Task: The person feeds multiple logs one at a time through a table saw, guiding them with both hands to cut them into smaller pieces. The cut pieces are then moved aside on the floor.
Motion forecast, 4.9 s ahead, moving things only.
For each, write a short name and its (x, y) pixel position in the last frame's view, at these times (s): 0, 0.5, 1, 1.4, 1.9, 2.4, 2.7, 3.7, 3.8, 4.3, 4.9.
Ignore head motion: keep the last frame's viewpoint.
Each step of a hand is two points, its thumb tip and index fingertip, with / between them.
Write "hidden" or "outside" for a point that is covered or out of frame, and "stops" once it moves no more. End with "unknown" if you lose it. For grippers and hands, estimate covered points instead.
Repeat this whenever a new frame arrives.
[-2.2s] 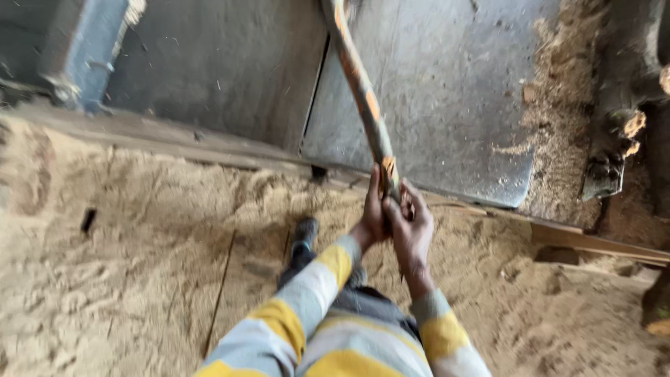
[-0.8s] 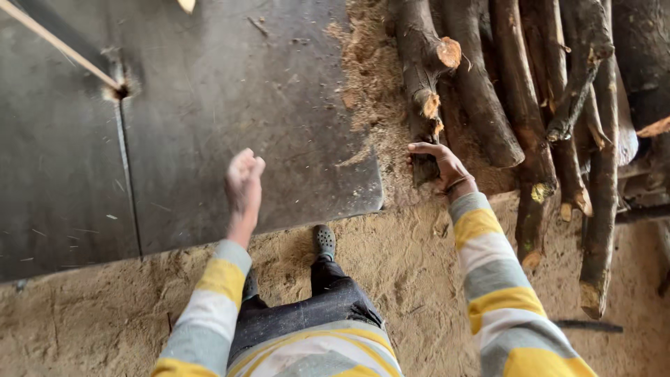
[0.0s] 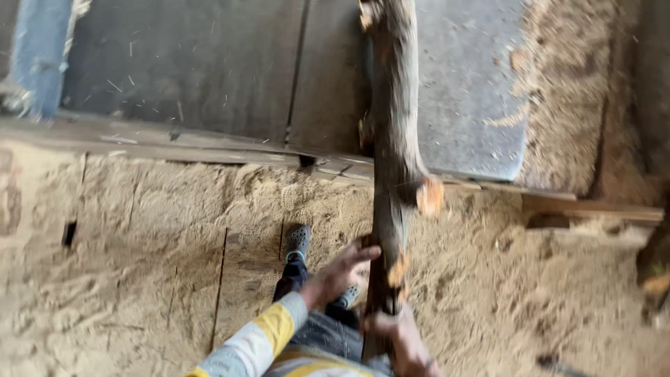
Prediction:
thick knobby log with cut stubs: (396, 147) (336, 155) (313, 29) outside outside outside outside hidden hidden hidden hidden
thick curved gray log: (654, 94) (654, 94) (654, 94) (654, 94) (654, 94) (654, 94) (568, 63) (426, 121) (432, 126) (376, 115) (254, 114)
left hand: (373, 248)/(372, 231) (372, 241)/(375, 234) (423, 143)/(372, 120) (396, 87)/(343, 68) (383, 39)/(356, 33) (374, 62)/(370, 66) outside (382, 247)/(356, 228) (397, 258)/(370, 241) (359, 255)/(364, 245) (195, 232)/(212, 241)
right hand: (370, 311)/(372, 295) (403, 327)/(399, 289) (399, 135)/(384, 120) (374, 88)/(360, 70) (365, 31)/(339, 24) (398, 97)/(391, 92) (535, 144)/(593, 110) (384, 232)/(389, 214) (385, 228)/(390, 214) (336, 218)/(351, 210) (195, 196)/(242, 190)

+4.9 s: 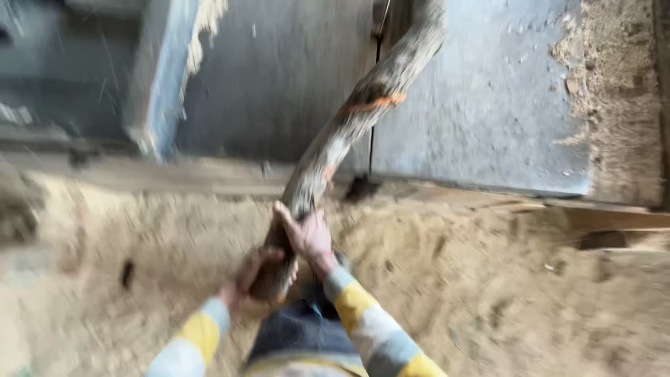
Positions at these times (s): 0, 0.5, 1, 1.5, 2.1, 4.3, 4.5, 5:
thick curved gray log: (345, 131) (360, 104) (361, 88) (348, 24) (335, 82) hidden (463, 15) (463, 15)
gnarled rough-barked branch: outside outside outside outside outside outside outside (632, 56)
left hand: (283, 244)/(295, 254) (302, 216)/(305, 219) (323, 200)/(325, 201) (338, 118)/(356, 136) (350, 165)/(403, 177) (435, 130)/(424, 105) (448, 145)/(439, 121) (492, 129)/(486, 135)
right hand: (281, 209)/(315, 205) (304, 166)/(347, 178) (316, 144)/(370, 122) (319, 83)/(356, 45) (368, 163)/(363, 153) (632, 55)/outside (613, 109)/outside (587, 126)/(587, 120)

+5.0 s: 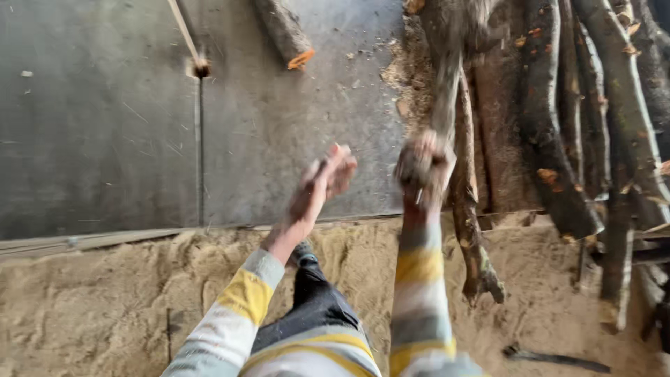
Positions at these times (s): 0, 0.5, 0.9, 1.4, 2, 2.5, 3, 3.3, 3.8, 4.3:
gnarled rough-barked branch: (448, 73) (315, 187) (247, 184) (212, 140) (188, 110) (190, 76) outside hidden hidden hidden
long brown branch with forked end: (464, 168) (464, 168) (464, 168) (464, 168) (464, 168) (464, 168) (464, 168) (464, 168) (430, 164) (254, 231)
left hand: (335, 153)/(345, 150) (243, 357)/(244, 315) (188, 354)/(194, 304) (157, 278)/(148, 241) (128, 233)/(123, 196) (132, 193)/(124, 157) outside (125, 108)/(127, 100) (301, 268)/(308, 260) (244, 337)/(242, 300)
right hand: (433, 135)/(432, 128) (266, 300)/(268, 294) (251, 254)/(239, 272) (206, 204)/(194, 211) (166, 164)/(166, 175) (169, 137)/(169, 147) (200, 149)/(191, 155) (395, 206)/(396, 206) (413, 241)/(437, 218) (219, 271)/(239, 251)

